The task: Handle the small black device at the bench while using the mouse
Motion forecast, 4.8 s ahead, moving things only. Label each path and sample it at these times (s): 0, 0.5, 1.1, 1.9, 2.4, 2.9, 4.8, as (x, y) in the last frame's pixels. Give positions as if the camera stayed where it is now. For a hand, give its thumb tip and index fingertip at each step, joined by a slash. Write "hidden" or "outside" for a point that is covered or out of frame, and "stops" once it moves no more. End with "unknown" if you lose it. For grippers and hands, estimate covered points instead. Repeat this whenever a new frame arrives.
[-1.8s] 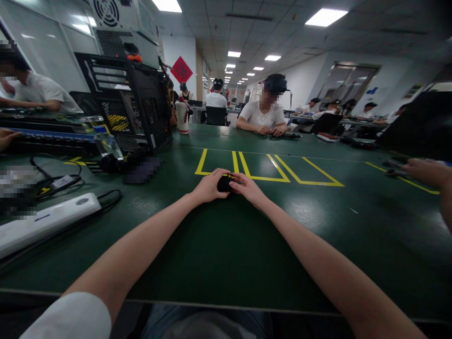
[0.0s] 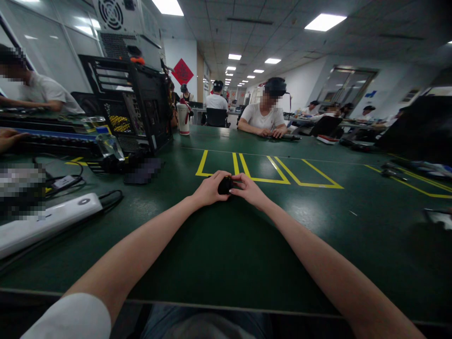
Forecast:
black computer mouse: (225, 186) (225, 186) (225, 186) (223, 182) (229, 181) (233, 184) (84, 243)
left hand: (229, 196)/(233, 177) (229, 195)/(233, 177) (228, 196)/(232, 176) (229, 189)/(226, 176) (235, 188)/(231, 172) (237, 192)/(237, 171) (110, 241)/(114, 224)
right hand: (230, 192)/(231, 180) (230, 190)/(230, 179) (231, 190)/(230, 179) (237, 192)/(237, 182) (240, 189)/(243, 178) (247, 195)/(250, 183) (324, 244)/(323, 234)

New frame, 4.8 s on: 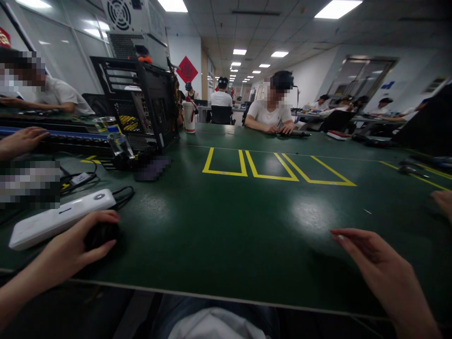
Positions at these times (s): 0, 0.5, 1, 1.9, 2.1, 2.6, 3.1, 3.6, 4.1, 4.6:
black computer mouse: (102, 234) (233, 175) (234, 182) stops
left hand: (125, 233)/(128, 218) (235, 183)/(236, 167) (237, 192)/(242, 171) stops
right hand: (337, 241)/(335, 231) (239, 173)/(238, 174) (240, 179)/(237, 173) (239, 183)/(240, 177) stops

